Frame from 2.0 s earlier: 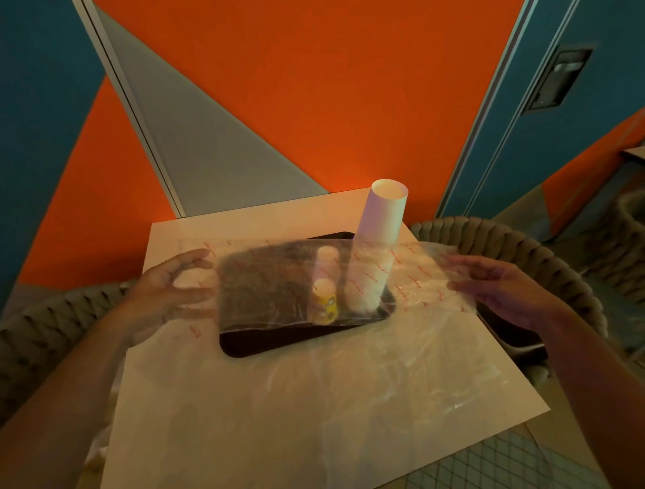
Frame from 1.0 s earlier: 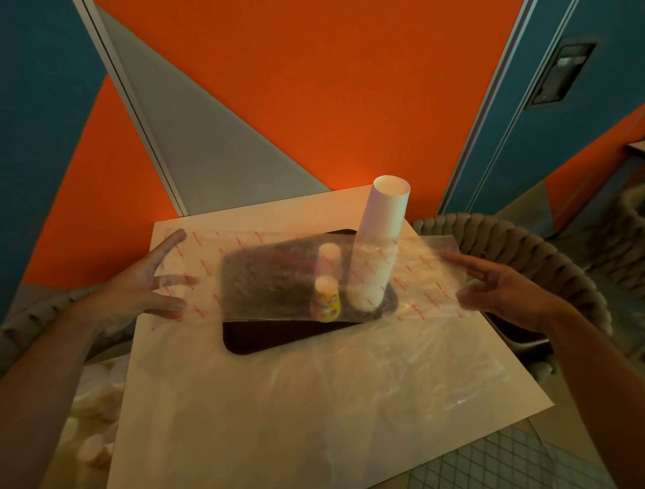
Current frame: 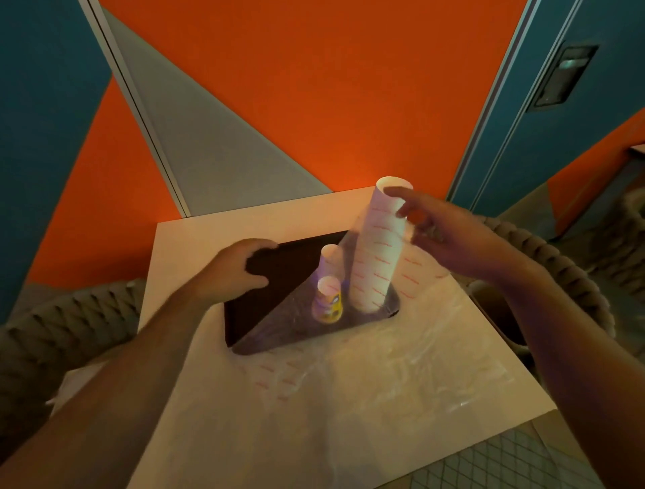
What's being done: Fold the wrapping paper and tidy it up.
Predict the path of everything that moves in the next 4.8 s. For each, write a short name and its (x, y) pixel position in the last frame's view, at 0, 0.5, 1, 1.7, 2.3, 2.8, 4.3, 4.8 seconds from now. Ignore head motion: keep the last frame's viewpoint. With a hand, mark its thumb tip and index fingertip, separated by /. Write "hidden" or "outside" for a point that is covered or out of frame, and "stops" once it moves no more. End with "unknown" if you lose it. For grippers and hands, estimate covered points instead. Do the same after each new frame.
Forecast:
clear plastic wrapper with red print: (338, 302) (353, 236) (364, 258) (372, 263) (364, 247) (382, 332) (417, 390) (416, 392)
left hand: (268, 279)/(277, 243) (320, 241)/(330, 234) (333, 219)/(343, 195) (338, 212)/(354, 199) (338, 239)/(338, 204) (334, 282)/(337, 271) (398, 359)/(415, 358) (401, 379)/(415, 334)
right hand: (409, 237)/(386, 188) (453, 171)/(519, 71) (400, 216)/(388, 202) (436, 191)/(410, 193) (406, 274)/(398, 254) (437, 350)/(427, 341) (426, 426)/(416, 391) (415, 440)/(413, 388)

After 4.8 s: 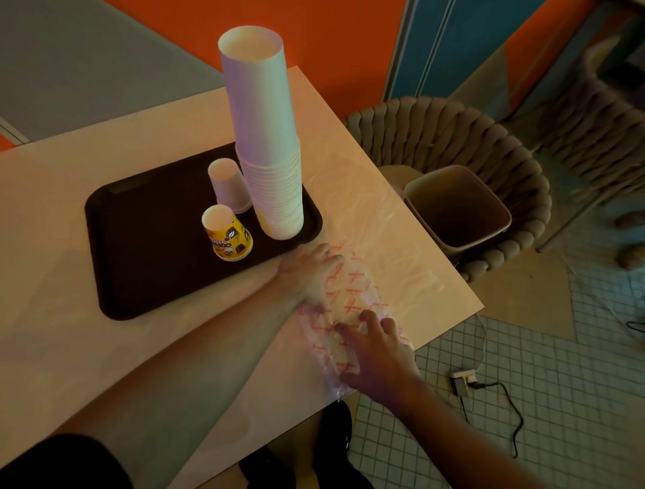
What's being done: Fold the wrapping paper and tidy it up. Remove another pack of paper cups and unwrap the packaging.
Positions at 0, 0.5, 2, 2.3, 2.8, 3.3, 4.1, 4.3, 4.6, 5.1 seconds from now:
left hand: (324, 310)/(340, 256) (328, 306)/(350, 255) (310, 278)/(309, 261) (278, 296)/(288, 278) (116, 347)/(124, 324) outside (44, 441)/(31, 410) (31, 441)/(31, 426) outside outside
right hand: (337, 372)/(335, 318) (332, 367)/(333, 316) (333, 365)/(329, 315) (309, 353)/(305, 313) (156, 353)/(145, 333) outside (6, 438)/outside (9, 437)/outside (1, 440)/outside outside

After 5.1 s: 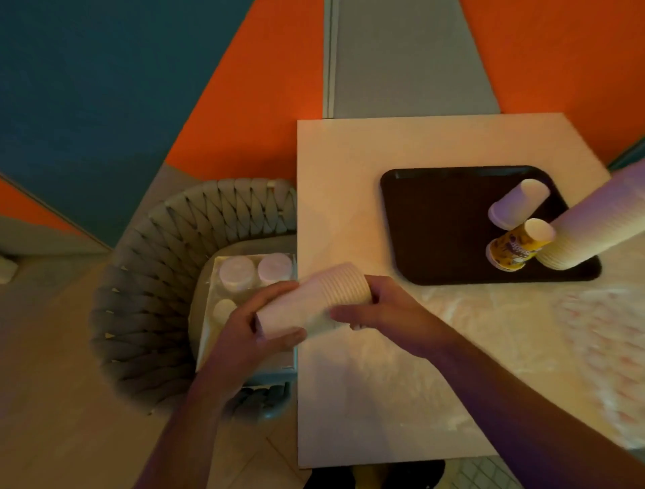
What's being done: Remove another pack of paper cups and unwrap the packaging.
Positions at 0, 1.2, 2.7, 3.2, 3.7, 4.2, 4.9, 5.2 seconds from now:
pack of white paper cups in clear sleeve: (312, 301) outside outside outside outside outside (552, 216) (536, 207)
left hand: (307, 341)/(299, 287) (597, 312)/(609, 222) (579, 288)/(591, 201) (579, 283)/(592, 200) (564, 273)/(570, 186) (575, 274)/(572, 181) (507, 258)/(484, 174) (497, 250)/(475, 173)
right hand: (330, 312)/(326, 294) outside outside (623, 254)/(603, 220) outside (598, 277)/(618, 191) (636, 216)/outside (597, 170)/outside

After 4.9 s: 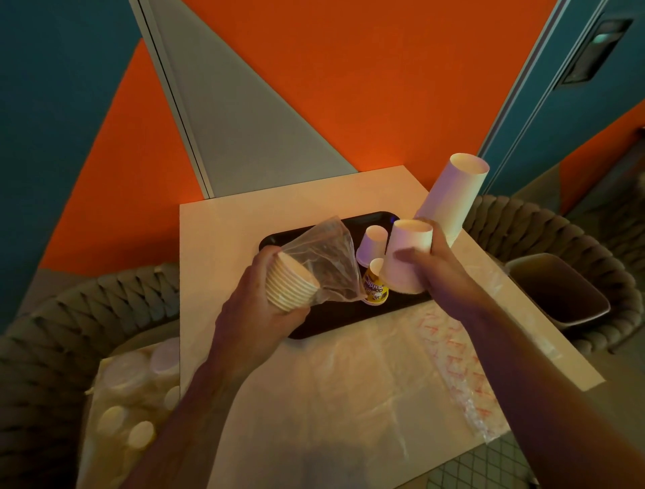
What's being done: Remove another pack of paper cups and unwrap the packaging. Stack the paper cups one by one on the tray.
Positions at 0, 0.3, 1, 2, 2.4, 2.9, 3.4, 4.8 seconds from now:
pack of white paper cups in clear sleeve: (294, 280) (292, 276) (295, 270) (304, 275) (308, 279) (312, 274) (318, 275) (294, 266)
white paper cup: (407, 256) (390, 205) (383, 200) (373, 217) stops
left hand: (315, 308)/(279, 246) (313, 302)/(279, 244) (316, 294)/(282, 243) (327, 303)/(288, 254) (325, 309)/(295, 251) (329, 307)/(305, 248) (331, 312)/(313, 244) (317, 296)/(285, 231)
right hand: (391, 256)/(404, 223) (378, 222)/(407, 189) (361, 244)/(370, 211) (382, 276)/(383, 259) (366, 253)/(353, 258) (353, 263)/(340, 258) (337, 281)/(338, 256) (355, 283)/(333, 247)

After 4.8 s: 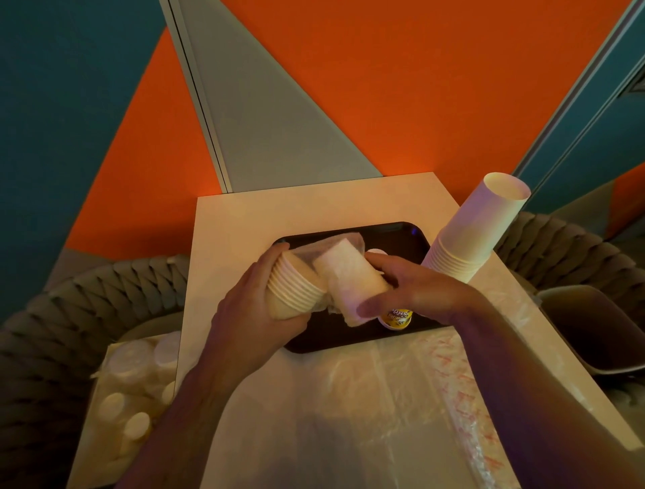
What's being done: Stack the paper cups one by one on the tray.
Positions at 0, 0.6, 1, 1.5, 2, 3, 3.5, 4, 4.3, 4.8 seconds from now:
pack of white paper cups in clear sleeve: (294, 286) (280, 284) (279, 292) (279, 292) (296, 294) (305, 305) (299, 300) (296, 295) (287, 288) (277, 289)
white paper cup: (352, 280) (384, 253) (381, 238) (368, 266) (379, 261) stops
white paper cup: hidden hidden hidden hidden hidden (338, 283) (341, 288) (346, 292) (358, 292) (405, 257)
left hand: (316, 321)/(287, 247) (303, 313)/(270, 253) (300, 319)/(266, 259) (298, 322)/(264, 259) (315, 325)/(280, 268) (327, 336)/(299, 272) (320, 330)/(294, 268) (323, 325)/(289, 263) (316, 318)/(277, 255) (305, 314)/(268, 263)
right hand: (358, 315)/(339, 268) (373, 263)/(385, 233) (372, 249)/(391, 216) (371, 270)/(383, 262) (385, 250)/(371, 247) (350, 300)/(338, 252) (346, 292)/(334, 257) (347, 301)/(336, 270) (362, 289)/(340, 275) (385, 264)/(390, 234)

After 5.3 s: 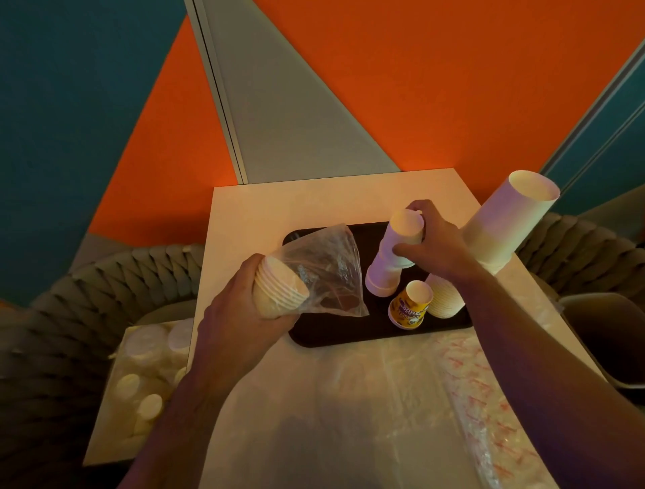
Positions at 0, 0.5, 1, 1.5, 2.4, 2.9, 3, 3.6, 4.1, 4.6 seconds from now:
pack of white paper cups in clear sleeve: (281, 286) (279, 288) (285, 290) (298, 292) (303, 300) (303, 300) (301, 301) (300, 289) (288, 286) (283, 287)
white paper cup: (401, 238) (388, 255) (385, 270) (398, 255) stops
white paper cup: hidden hidden hidden hidden (326, 278) (331, 279) (336, 280) (348, 281) (376, 289) (402, 261)
left hand: (309, 311)/(272, 260) (306, 313)/(269, 261) (312, 316)/(270, 259) (327, 320)/(285, 265) (319, 332)/(290, 266) (327, 330)/(304, 270) (324, 330)/(301, 270) (326, 318)/(296, 253) (314, 310)/(280, 252) (308, 309)/(270, 252)
right hand: (396, 250)/(407, 211) (403, 261)/(388, 228) (400, 275)/(386, 240) (366, 273)/(349, 271) (330, 293)/(326, 255) (336, 278)/(331, 246) (346, 272)/(336, 244) (341, 305)/(336, 245) (364, 292)/(357, 263) (395, 266)/(387, 234)

